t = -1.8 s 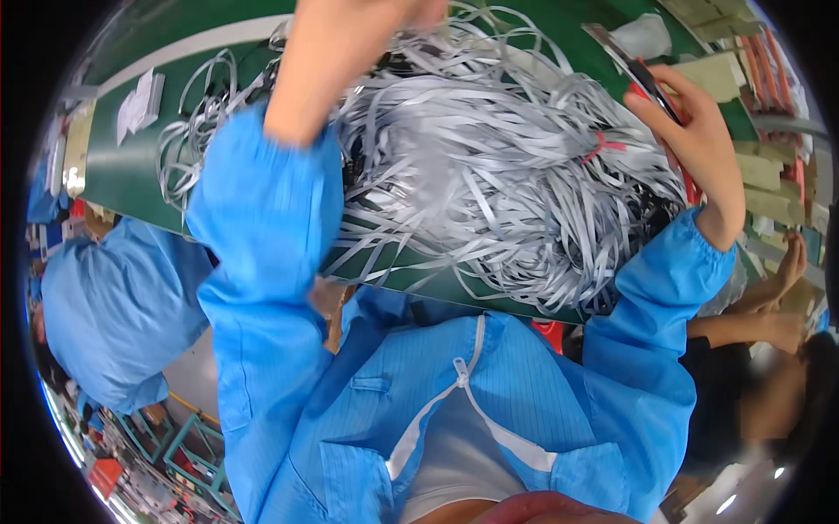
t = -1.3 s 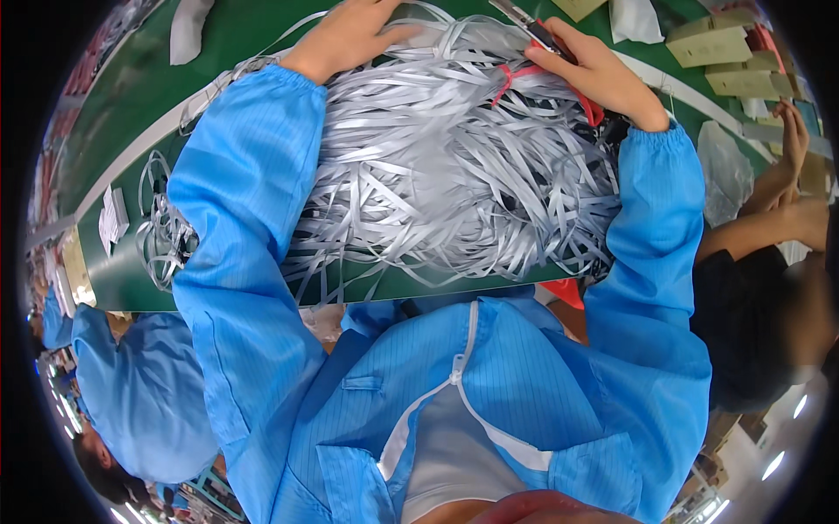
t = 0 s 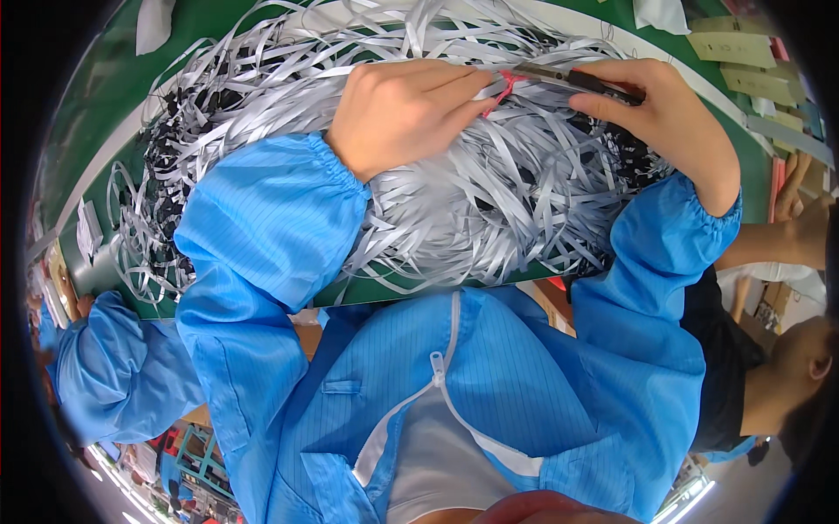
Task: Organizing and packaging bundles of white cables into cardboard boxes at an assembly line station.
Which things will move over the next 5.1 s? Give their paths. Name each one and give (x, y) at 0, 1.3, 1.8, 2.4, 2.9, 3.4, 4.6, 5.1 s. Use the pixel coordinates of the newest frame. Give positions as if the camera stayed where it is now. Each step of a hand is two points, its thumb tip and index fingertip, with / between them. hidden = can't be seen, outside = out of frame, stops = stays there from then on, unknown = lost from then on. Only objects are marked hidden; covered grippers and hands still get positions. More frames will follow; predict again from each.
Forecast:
red-handled utility knife: (586, 84) (559, 78) (559, 83) (551, 87) (560, 89) (569, 90) (571, 88) (556, 87)
red tie strip: (505, 86) (489, 88) (493, 98) (487, 101) (495, 103) (501, 107) (490, 101) (489, 102)
right hand: (579, 104)/(578, 72) (556, 103)/(549, 82) (559, 110)/(546, 80) (544, 108)/(539, 84) (561, 119)/(543, 104) (579, 121)/(553, 108) (567, 110)/(564, 81) (547, 111)/(540, 94)

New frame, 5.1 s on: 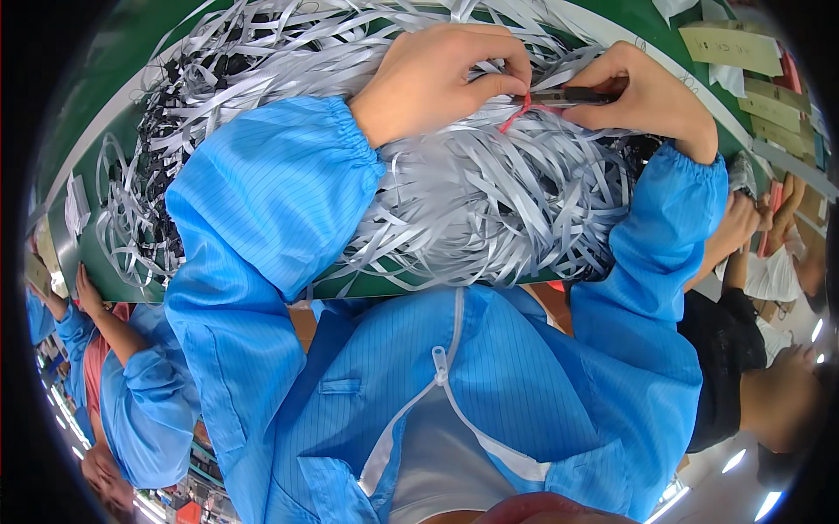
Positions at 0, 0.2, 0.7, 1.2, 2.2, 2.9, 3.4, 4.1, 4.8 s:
red-handled utility knife: (583, 96) (590, 97) (641, 120) (689, 78) (678, 135) (690, 203) (637, 221) (627, 217) (614, 196)
red tie strip: (527, 105) (533, 111) (535, 102) (491, 28) hidden hidden hidden hidden hidden
yellow tie strip: hidden hidden hidden hidden (648, 121) (653, 160) (659, 150) (664, 158) (658, 159)
left hand: (515, 88)/(513, 79) (518, 93)/(515, 85) (518, 90)/(516, 81) outside (555, 176)/(603, 165) (667, 156)/(662, 147) (661, 143)/(656, 135) (661, 155)/(665, 144) (656, 147)/(658, 148)
right hand: (573, 118)/(566, 99) (580, 123)/(564, 108) (617, 137)/(598, 119) (677, 87)/(654, 61) (663, 134)/(668, 130) (685, 186)/(692, 171) (653, 201)/(632, 207) (642, 196)/(624, 198) (647, 188)/(623, 179)

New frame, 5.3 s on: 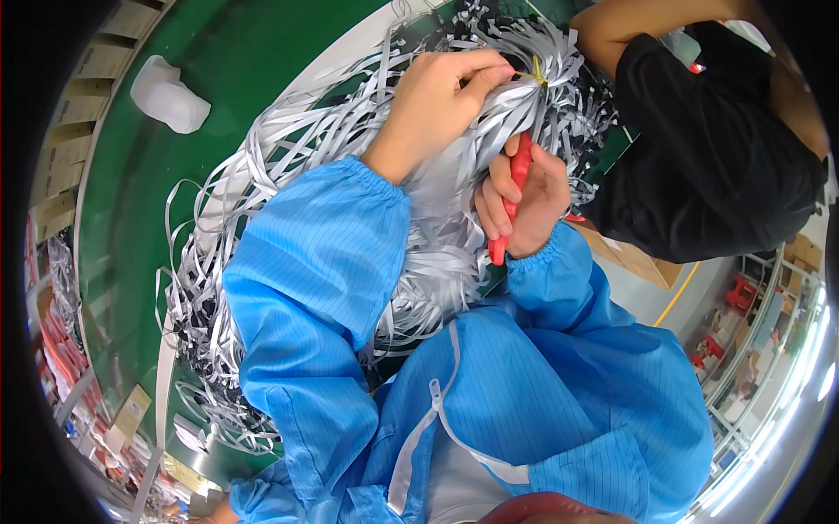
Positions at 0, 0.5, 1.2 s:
red-handled utility knife: (514, 183) (550, 219) (570, 118)
yellow tie strip: (537, 75) (523, 57) (519, 91)
left hand: (501, 72)/(500, 73) (474, 42)/(476, 43) (516, 99)/(520, 87)
right hand: (541, 141)/(509, 148) (587, 197)/(554, 197) (540, 100)/(546, 92)

